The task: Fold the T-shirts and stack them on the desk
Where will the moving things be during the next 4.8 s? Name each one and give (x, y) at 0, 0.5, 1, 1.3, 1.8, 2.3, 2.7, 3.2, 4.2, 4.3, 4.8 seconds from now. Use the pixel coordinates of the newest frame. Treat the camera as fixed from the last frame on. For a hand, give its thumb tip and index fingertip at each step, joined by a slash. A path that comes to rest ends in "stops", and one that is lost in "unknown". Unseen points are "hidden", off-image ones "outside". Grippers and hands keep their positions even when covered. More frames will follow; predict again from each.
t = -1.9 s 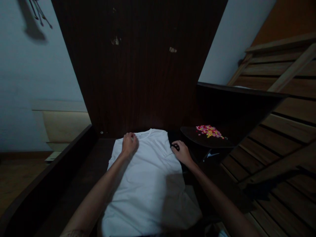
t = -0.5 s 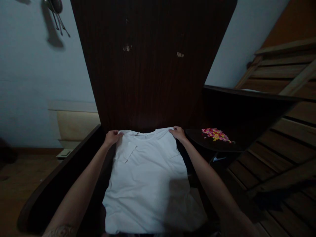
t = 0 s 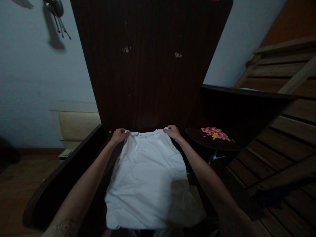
white T-shirt: (151, 176) (152, 182) (153, 183) (154, 183) (154, 184) (156, 184) (161, 189) (160, 190) (146, 184) (141, 174) (144, 155)
left hand: (129, 133)/(127, 134) (145, 135)/(146, 137) (146, 134)/(148, 134) (146, 135)/(146, 134) (148, 140)/(148, 134) (148, 145)/(145, 141) (161, 161)/(156, 162) (161, 158)/(155, 161) (135, 150)/(136, 147) (132, 142)/(131, 142) (142, 133)/(143, 135)
right hand: (165, 131)/(167, 132) (145, 136)/(149, 136) (147, 136)/(148, 136) (147, 136)/(149, 137) (148, 137)/(148, 136) (147, 135)/(147, 134) (146, 134)/(147, 133) (149, 132)/(149, 131) (158, 125)/(158, 124) (160, 121)/(162, 121) (174, 123)/(177, 124)

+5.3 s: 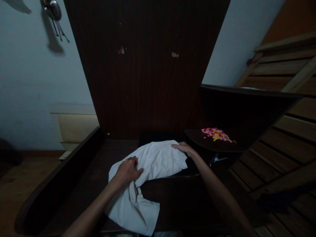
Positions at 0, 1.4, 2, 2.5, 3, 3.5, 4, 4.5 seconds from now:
white T-shirt: (144, 166) (145, 161) (145, 156) (145, 159) (143, 158) (143, 165) stops
right hand: (172, 146)/(175, 149) (176, 136)/(176, 137) (188, 128)/(189, 132) (180, 137)/(183, 140) (186, 133)/(187, 136) (183, 141)/(185, 143) (184, 155)/(184, 153) (186, 156)/(186, 151)

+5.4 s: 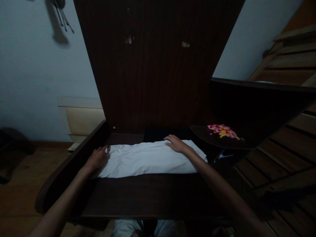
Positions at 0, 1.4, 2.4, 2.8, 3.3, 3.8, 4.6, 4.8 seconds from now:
left hand: (105, 155)/(108, 147) (115, 144)/(112, 147) (113, 143)/(110, 144) (106, 139)/(103, 139) (111, 150)/(109, 146) (112, 149)/(114, 147) (115, 146)/(113, 147) (105, 140)/(105, 139)
right hand: (166, 143)/(163, 141) (167, 140)/(169, 142) stops

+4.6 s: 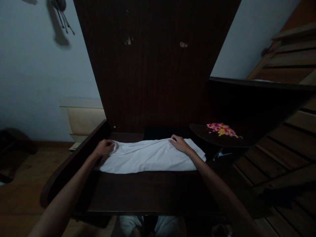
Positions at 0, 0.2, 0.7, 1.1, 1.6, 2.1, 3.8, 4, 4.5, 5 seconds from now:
white T-shirt: (151, 156) (150, 156) (148, 154) (148, 154) (150, 154) (151, 154) (151, 150) stops
left hand: (115, 145)/(114, 146) (106, 139)/(106, 138) (99, 133)/(99, 130) unknown
right hand: (169, 140)/(171, 142) (170, 140)/(170, 141) (169, 143)/(169, 142) (165, 136)/(167, 138) (179, 139)/(181, 140) (188, 144)/(187, 141) (188, 147)/(184, 138) (190, 147)/(184, 137) stops

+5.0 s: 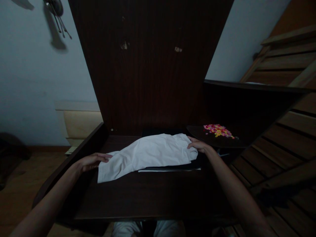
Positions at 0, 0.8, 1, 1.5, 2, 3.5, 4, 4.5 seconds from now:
white T-shirt: (148, 153) (149, 152) (147, 148) (145, 149) (167, 152) (170, 152) stops
left hand: (109, 162)/(112, 157) (108, 152)/(113, 144) (100, 143)/(106, 131) (104, 135)/(111, 123) (181, 135)/(175, 120) (153, 167)/(157, 164) (152, 169)/(156, 168) (160, 167)/(162, 165)
right hand: (189, 148)/(181, 139) (190, 149)/(181, 139) (191, 146)/(182, 134) (186, 145)/(182, 138) (186, 127)/(177, 131) (157, 140)/(156, 136) (151, 134)/(150, 135) (175, 148)/(176, 146)

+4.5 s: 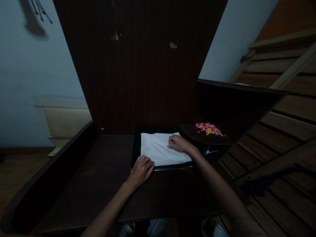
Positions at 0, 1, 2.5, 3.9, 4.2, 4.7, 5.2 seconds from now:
white T-shirt: (163, 149) (163, 148) (163, 149) (162, 149) (162, 150) (157, 146) (160, 146)
left hand: (153, 166)/(155, 165) (163, 164)/(164, 165) (176, 167)/(174, 166) (147, 140)/(143, 141) (151, 134)/(145, 128) (141, 129)/(137, 125) (143, 137)/(141, 130)
right hand: (169, 146)/(169, 145) (184, 157)/(185, 153) (181, 140)/(181, 137) (177, 156)/(175, 144) (161, 141)/(159, 130) (170, 138)/(170, 135) (172, 136)/(174, 131)

